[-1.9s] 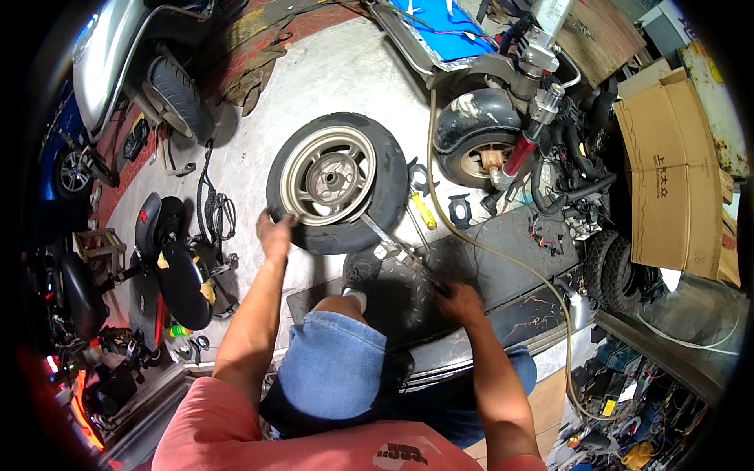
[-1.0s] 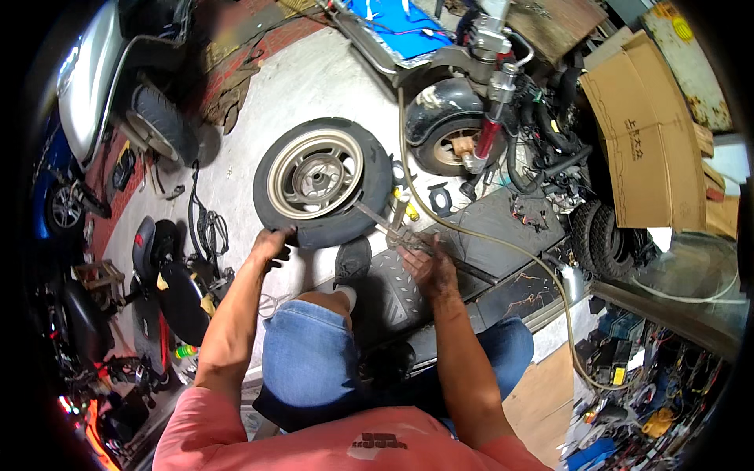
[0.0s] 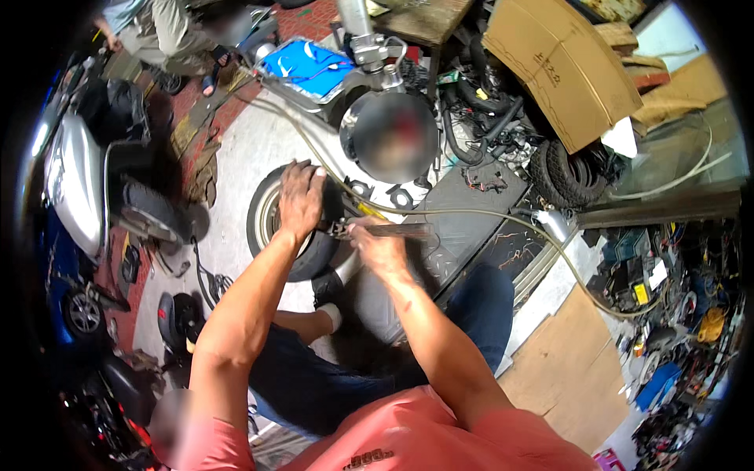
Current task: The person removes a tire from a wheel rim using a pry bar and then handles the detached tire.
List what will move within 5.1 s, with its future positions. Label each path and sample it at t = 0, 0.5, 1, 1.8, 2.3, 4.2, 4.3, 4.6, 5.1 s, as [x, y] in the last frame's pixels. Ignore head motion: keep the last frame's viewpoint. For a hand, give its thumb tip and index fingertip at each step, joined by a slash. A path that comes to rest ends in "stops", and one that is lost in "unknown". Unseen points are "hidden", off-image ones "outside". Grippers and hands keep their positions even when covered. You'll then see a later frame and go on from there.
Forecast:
scooter wheel with black tire and silver rim: [295, 221] [291, 215] [279, 205] [265, 215] [267, 223] [264, 213] [262, 215] [270, 217] [273, 222]
metal tire pry bar tool with clamp: [359, 231] [372, 227] [455, 239] [610, 341] [565, 299] hidden hidden hidden hidden
left hand: [318, 179]/[316, 168] [286, 243]/[304, 240] [242, 232]/[263, 227] [218, 207]/[239, 211] [234, 214]/[252, 222] [241, 231]/[217, 202] [246, 229]/[218, 199] [269, 227]/[249, 211] [259, 219]/[240, 204]
right hand: [348, 222]/[347, 223] [372, 227]/[367, 224] [475, 231]/[467, 234] [621, 348]/[617, 345] [591, 314]/[577, 317] [272, 193]/[233, 175] [270, 198]/[231, 180] [274, 212]/[255, 201] [273, 211]/[249, 192]

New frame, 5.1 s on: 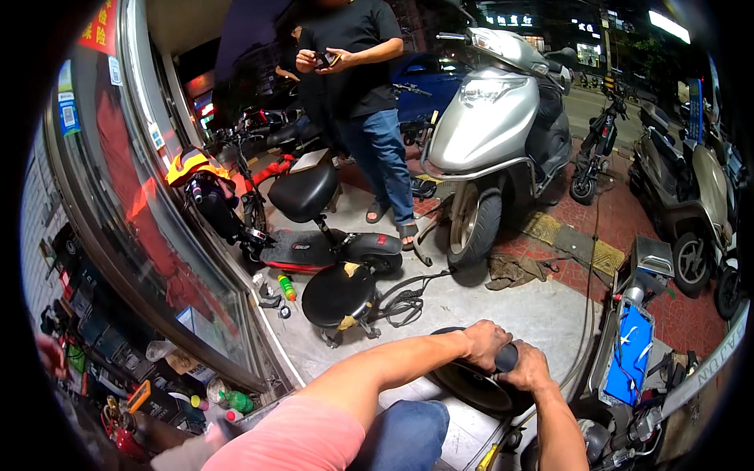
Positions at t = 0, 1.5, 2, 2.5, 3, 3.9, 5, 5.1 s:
scooter wheel with black tire and silver rim: [483, 372] [495, 362] [502, 364] [505, 364] [497, 357] [510, 358] [488, 351] [488, 349]
left hand: [489, 369]/[502, 344] [487, 353]/[506, 322] [495, 363]/[517, 324] [496, 367]/[514, 333] [476, 349]/[498, 312] [497, 354]/[520, 325] [477, 357]/[495, 328] [480, 356]/[495, 327]
right hand: [496, 382]/[514, 349] [508, 369]/[522, 326] [517, 379]/[544, 335] [520, 377]/[542, 342] [523, 384]/[544, 351] [518, 368]/[536, 335] [487, 366]/[510, 331] [488, 364]/[511, 330]

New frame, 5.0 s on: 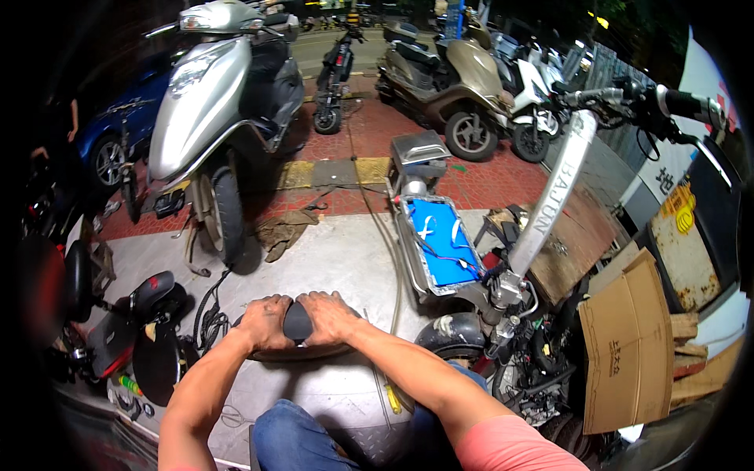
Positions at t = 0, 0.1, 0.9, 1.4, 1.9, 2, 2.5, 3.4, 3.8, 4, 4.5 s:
scooter wheel with black tire and silver rim: [298, 331] [297, 330] [298, 329] [295, 333] [293, 327] [293, 327] [290, 324] [278, 336] [282, 392] [292, 398] [298, 363]
left hand: [293, 343]/[288, 307] [294, 341]/[288, 306] [289, 339]/[288, 300] [273, 348]/[267, 313] [275, 330]/[269, 301] [276, 329]/[269, 300] [282, 313]/[272, 286] [264, 320]/[254, 313] [222, 390]/[233, 392] [250, 420]/[260, 416] [281, 403]/[279, 406]
right hand: [308, 344]/[304, 300] [308, 342]/[304, 299] [308, 337]/[303, 298] [326, 339]/[313, 304] [320, 328]/[314, 290] [315, 325]/[311, 284] [427, 433]/[376, 368] [327, 288]/[333, 279] [319, 371]/[327, 376] [326, 376]/[341, 367] [383, 395]/[388, 397]

